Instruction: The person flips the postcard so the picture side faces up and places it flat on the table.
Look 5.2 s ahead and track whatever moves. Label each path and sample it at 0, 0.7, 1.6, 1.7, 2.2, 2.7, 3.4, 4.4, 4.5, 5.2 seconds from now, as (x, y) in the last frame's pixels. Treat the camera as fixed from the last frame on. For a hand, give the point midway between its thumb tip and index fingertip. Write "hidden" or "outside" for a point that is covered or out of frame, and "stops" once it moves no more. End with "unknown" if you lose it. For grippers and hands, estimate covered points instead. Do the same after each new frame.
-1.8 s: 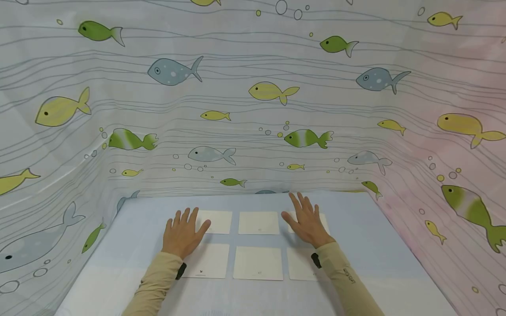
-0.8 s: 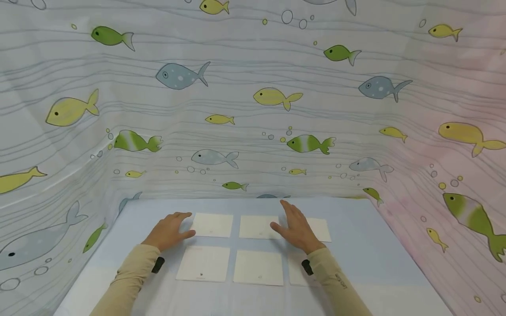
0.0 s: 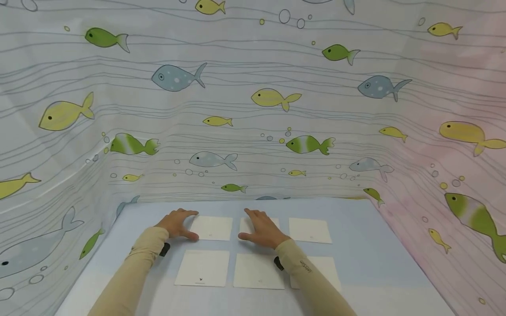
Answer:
left hand: (192, 227) (192, 228) (191, 225) (191, 223) (186, 218) (186, 218) (186, 217) (185, 233) (186, 234) (186, 239)
right hand: (237, 223) (223, 226) (223, 224) (223, 224) (222, 223) (222, 221) (221, 220) (219, 231) (219, 232) (219, 238)

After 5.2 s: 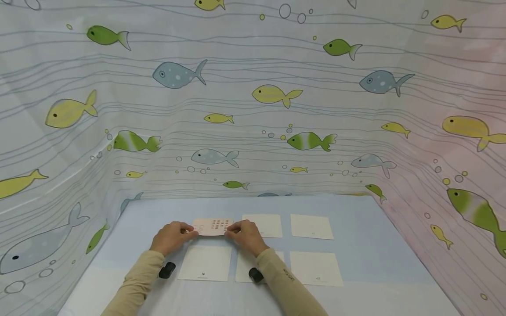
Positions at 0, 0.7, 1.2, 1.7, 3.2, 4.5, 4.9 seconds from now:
left hand: (189, 235) (192, 233) (192, 233) (192, 233) (190, 245) (187, 257) (187, 257)
right hand: (221, 234) (224, 233) (225, 234) (225, 234) (221, 243) (221, 257) (222, 258)

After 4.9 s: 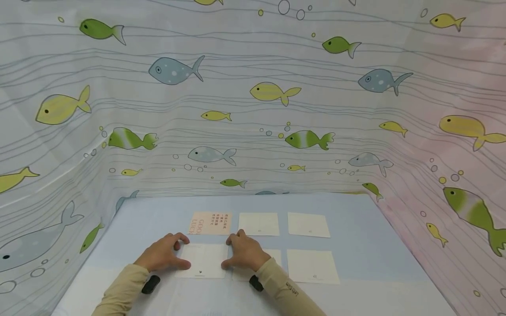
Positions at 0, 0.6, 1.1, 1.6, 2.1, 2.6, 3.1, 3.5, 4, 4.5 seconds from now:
white postcard with blue floral borders: (203, 261) (204, 259) (203, 258) (204, 257) (203, 257) (203, 256) (204, 253) (206, 249) (205, 247) (204, 245)
left hand: (183, 256) (183, 256) (178, 247) (179, 248) (179, 246) stops
right hand: (219, 257) (220, 256) (219, 254) (220, 246) (219, 249) (219, 250) (220, 246) (219, 240) stops

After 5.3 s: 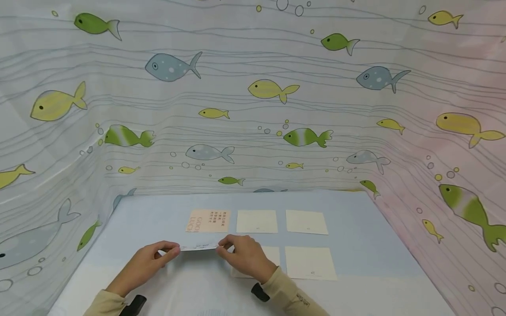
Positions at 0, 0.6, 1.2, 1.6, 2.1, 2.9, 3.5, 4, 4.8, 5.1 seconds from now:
white postcard with blue floral borders: (198, 248) (200, 254) (201, 260) (199, 262) (198, 258) (199, 255) (199, 255) (204, 257) stops
left hand: (175, 249) (174, 262) (175, 272) (173, 275) (173, 270) (173, 265) (174, 262) (192, 246) (222, 227) (232, 221)
right hand: (213, 250) (212, 264) (212, 275) (211, 278) (210, 273) (211, 269) (211, 263) (227, 244) (260, 228) (267, 226)

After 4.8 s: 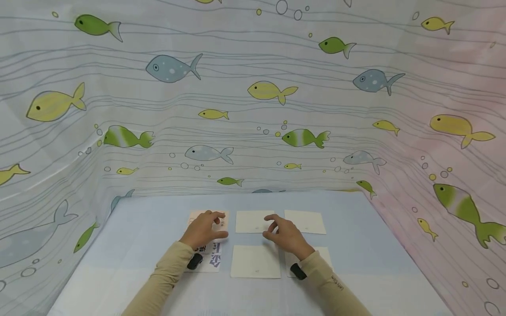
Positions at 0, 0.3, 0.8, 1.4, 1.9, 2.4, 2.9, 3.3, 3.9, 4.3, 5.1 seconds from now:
left hand: (221, 227) (231, 221) (235, 219) (236, 221) (236, 221) (234, 214) (235, 215) (236, 213) (236, 209) (237, 209) (239, 213)
right hand: (259, 228) (266, 226) (270, 219) (268, 218) (266, 221) (267, 219) (269, 215) (271, 214) (271, 211) (271, 209) (270, 213)

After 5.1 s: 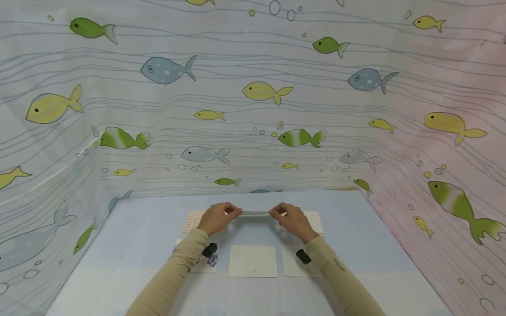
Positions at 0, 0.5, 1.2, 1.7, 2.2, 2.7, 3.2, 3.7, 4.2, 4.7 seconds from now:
white postcard with navy stripes: (256, 213) (256, 219) (257, 225) (256, 228) (255, 225) stops
left hand: (236, 213) (236, 222) (237, 233) (236, 236) (235, 233) (235, 232) (236, 231) (235, 231) (235, 231) (234, 237)
right hand: (267, 213) (266, 222) (267, 234) (267, 238) (266, 236) (266, 234) (266, 233) (266, 233) (266, 234) (269, 239)

